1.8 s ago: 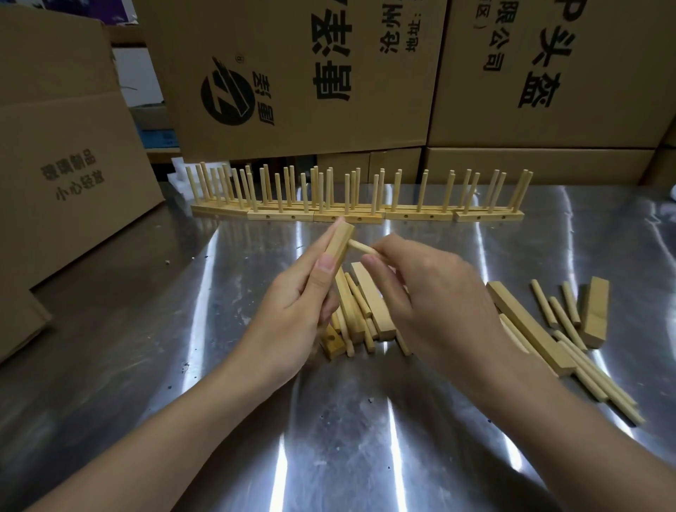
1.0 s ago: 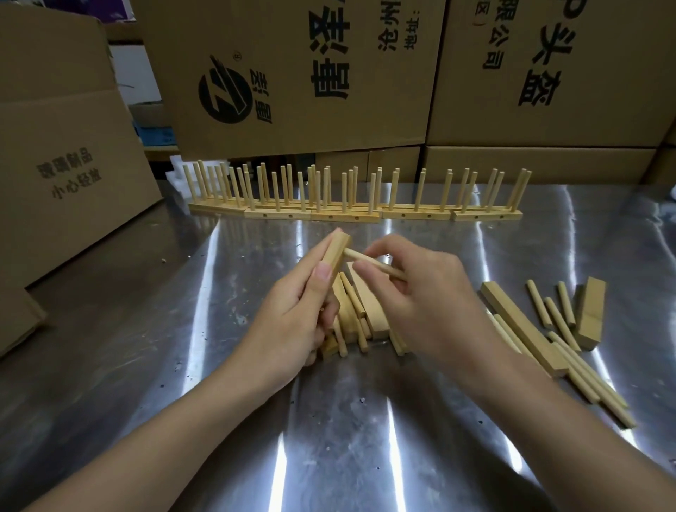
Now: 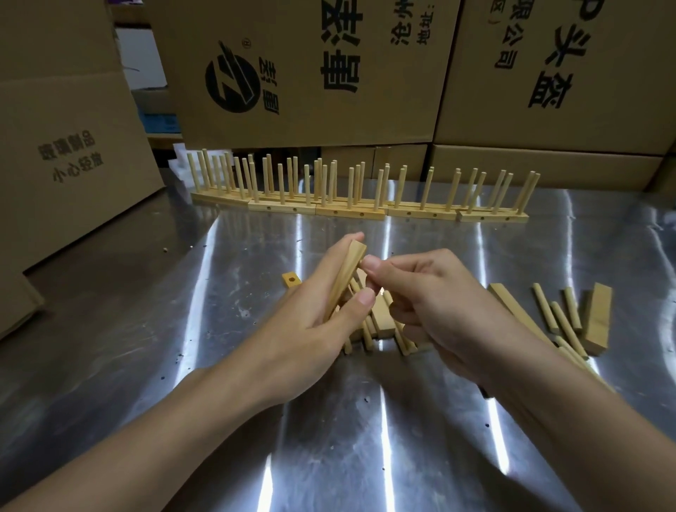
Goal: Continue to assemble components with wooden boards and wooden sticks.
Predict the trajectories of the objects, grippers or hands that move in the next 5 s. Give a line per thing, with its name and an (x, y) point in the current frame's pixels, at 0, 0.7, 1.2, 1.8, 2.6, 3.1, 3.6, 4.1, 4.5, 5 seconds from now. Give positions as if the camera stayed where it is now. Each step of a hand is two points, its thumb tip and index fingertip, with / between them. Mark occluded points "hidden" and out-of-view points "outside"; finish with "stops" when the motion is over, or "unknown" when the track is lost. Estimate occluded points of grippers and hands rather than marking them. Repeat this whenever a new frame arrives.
wooden board with three holes: (336, 296) (304, 340) (301, 329) (272, 300) (245, 289) (245, 289) (260, 289) (276, 300) (289, 309) (289, 318)
pale wooden stick: (374, 268) (349, 282) (331, 255) (312, 226) (268, 223) (271, 224) (293, 221) (330, 230) (351, 245) (353, 251)
darker wooden stick: hidden hidden hidden (328, 301) (332, 334) (334, 342) (306, 313) (310, 299) (314, 305) (327, 312)
left hand: (368, 284)/(364, 224) (332, 253)/(363, 268) (344, 253)/(350, 269) (274, 227)/(300, 249) (242, 236)/(266, 240) (243, 236)/(268, 241) (259, 231)/(286, 239) (285, 227)/(315, 245) (300, 232)/(331, 255) (298, 226)/(324, 246)
right hand: (366, 257)/(368, 302) (351, 278)/(369, 301) (343, 263)/(361, 311) (347, 280)/(342, 283) (324, 367)/(318, 346) (346, 365)/(379, 364) (327, 329)/(340, 334) (336, 307)/(318, 311) (313, 306)/(306, 313) (317, 307)/(315, 342)

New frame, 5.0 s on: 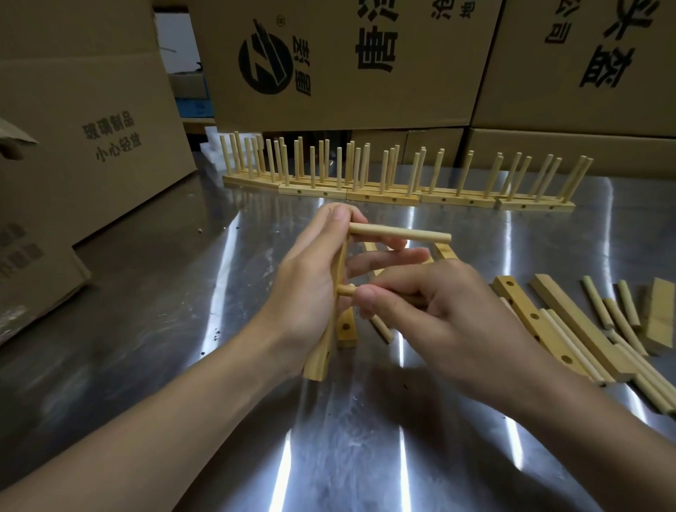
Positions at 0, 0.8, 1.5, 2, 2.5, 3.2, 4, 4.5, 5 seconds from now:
wooden board with three holes: (332, 301) (321, 297) (339, 301) (316, 288) (327, 301) (334, 307) (297, 282) (295, 281) (292, 278)
pale wooden stick: (400, 233) (382, 236) (405, 239) (374, 232) (387, 242) (399, 238) (322, 214) (318, 214) (314, 212)
darker wooden stick: (375, 295) (354, 285) (357, 290) (354, 284) (372, 295) (384, 298) (334, 247) (331, 244) (326, 239)
pale wooden stick: (379, 325) (379, 325) (379, 325) (379, 325) (379, 325) (379, 325) (379, 325) (371, 297) (388, 295)
left hand: (343, 206)/(369, 227) (333, 213)/(359, 233) (350, 210)/(370, 235) (327, 214)/(353, 233) (339, 215)/(359, 240) (341, 214)/(362, 241) (282, 218)/(313, 229) (284, 222)/(313, 229) (282, 223)/(307, 231)
right hand: (362, 291)/(360, 326) (352, 289)/(355, 284) (363, 288)/(351, 310) (350, 291)/(348, 281) (356, 290)/(339, 288) (355, 292)/(355, 323) (381, 298)/(377, 289) (364, 297)/(378, 305) (383, 290)/(392, 279)

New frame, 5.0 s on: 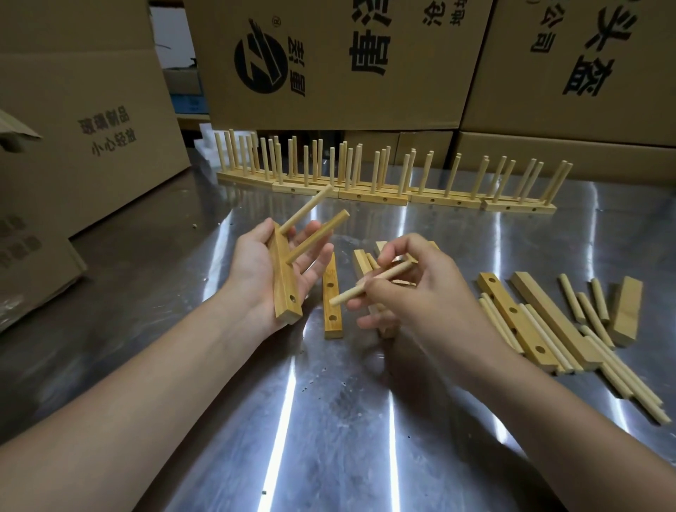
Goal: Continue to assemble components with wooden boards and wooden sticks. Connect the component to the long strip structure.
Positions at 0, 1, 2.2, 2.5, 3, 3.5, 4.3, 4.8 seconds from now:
wooden board with three holes: (284, 272) (290, 272) (306, 279) (316, 282) (297, 267) (308, 262) (354, 230) (447, 204)
pale wooden stick: (306, 209) (325, 209) (375, 207) (388, 216) (358, 204) (309, 188) (321, 180) (424, 178)
darker wooden stick: (318, 235) (334, 246) (364, 273) (371, 282) (354, 268) (339, 222) (368, 191) (456, 179)
pale wooden stick: (372, 283) (325, 315) hidden hidden (306, 325) (367, 257) (414, 201) (488, 177)
left hand: (275, 220)/(300, 227) (286, 210)/(323, 221) (318, 177)/(343, 202) (331, 187)/(353, 209) (295, 186)/(329, 208) (268, 200)/(308, 211) (307, 209)/(321, 215) (296, 213)/(313, 212)
right hand: (371, 284)/(379, 273) (321, 309)/(318, 320) (314, 314)/(321, 359) (315, 322)/(318, 366) (331, 333)/(312, 356) (306, 313)/(329, 339) (393, 243)/(391, 238) (477, 211)/(478, 209)

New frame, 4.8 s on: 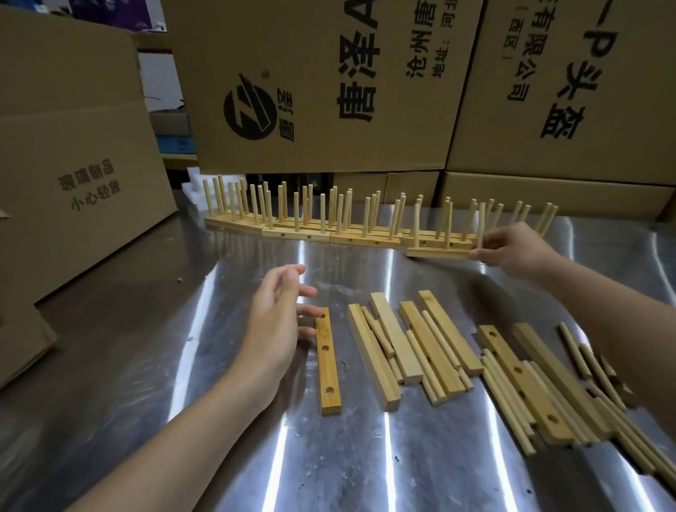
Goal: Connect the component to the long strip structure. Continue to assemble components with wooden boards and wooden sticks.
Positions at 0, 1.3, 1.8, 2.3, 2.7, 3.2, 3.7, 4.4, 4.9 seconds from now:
light wooden board with three holes: (374, 357) (374, 357) (374, 357) (374, 357) (374, 357) (373, 368) (371, 371) (351, 369) (352, 366)
left hand: (288, 270)/(306, 267) (289, 267)/(318, 286) (297, 276)/(317, 289) (308, 286)/(322, 289) (309, 289)/(323, 291) stops
right hand: (470, 256)/(471, 253) (456, 251)/(470, 250) (450, 259)/(464, 261) (369, 300)/(392, 300) (378, 299)/(406, 299) (337, 312)/(364, 303) (351, 294)/(359, 293) (337, 292)/(345, 288) (329, 304)/(357, 298)

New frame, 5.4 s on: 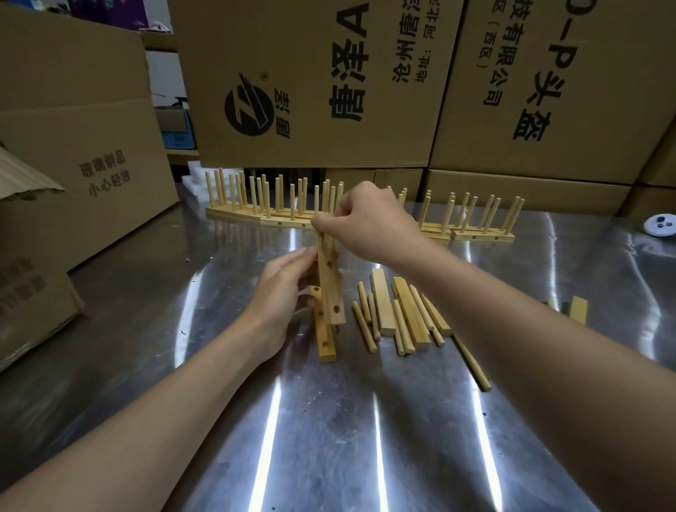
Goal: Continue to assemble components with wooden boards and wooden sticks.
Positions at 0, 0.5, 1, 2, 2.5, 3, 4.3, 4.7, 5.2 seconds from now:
light wooden board with three holes: (330, 274) (310, 262) (311, 269) (345, 274) (362, 296) (368, 294) (343, 307) (352, 325) (371, 304)
tan wooden stick: (363, 326) (361, 324) (355, 304) (389, 271) (411, 288) (402, 282) (396, 277) (384, 287) (401, 295)
left hand: (310, 245)/(337, 258) (297, 245)/(326, 252) (296, 251)/(327, 257) (332, 257)/(353, 246) (373, 294)/(388, 259) (379, 299)/(389, 254) (355, 265)/(368, 290) (362, 276)/(383, 299) (376, 284)/(388, 255)
right hand: (311, 213)/(334, 235) (366, 316)/(386, 332) (367, 315)/(379, 325) (404, 285)/(393, 274) (403, 283)/(398, 276) (409, 274)/(389, 296) (399, 286)/(403, 266) (396, 278)/(410, 305) (407, 274)/(406, 319)

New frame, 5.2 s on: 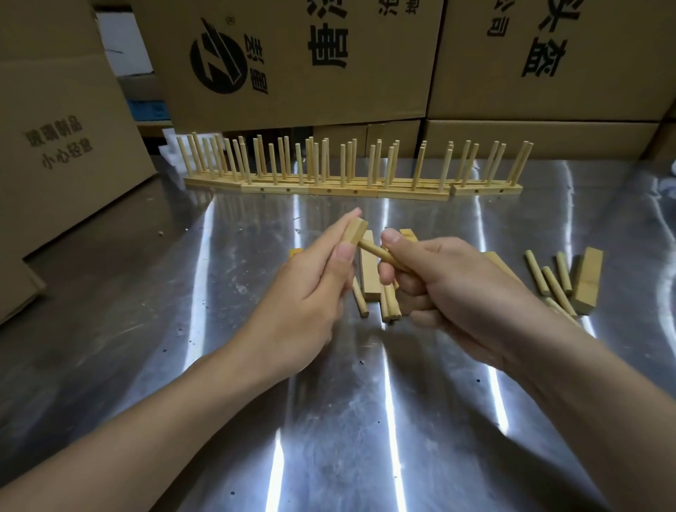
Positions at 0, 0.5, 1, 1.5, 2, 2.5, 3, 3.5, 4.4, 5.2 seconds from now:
light wooden board with three holes: (338, 264) (333, 268) (324, 290) (338, 267) (343, 315) (355, 342) (342, 325) (331, 300) (332, 292) (258, 266)
tan wooden stick: (384, 255) (373, 257) (365, 247) (378, 252) (393, 229) (383, 273) (384, 256) (391, 268) (403, 286) (299, 197)
left hand: (348, 243)/(364, 209) (344, 240)/(373, 222) (341, 238)/(368, 251) (346, 240)/(362, 210) (360, 260)/(387, 268) (401, 300)/(398, 293) (382, 336)/(392, 314) (352, 247)/(366, 261) (381, 263)/(368, 289) (264, 201)/(280, 227)
right hand: (386, 229)/(385, 281) (381, 237)/(379, 288) (376, 238)/(388, 273) (380, 232)/(366, 274) (432, 181)/(393, 215) (395, 190)/(445, 250) (385, 216)/(455, 260) (364, 246)/(369, 250) (456, 190)/(357, 239) (356, 246)/(347, 241)

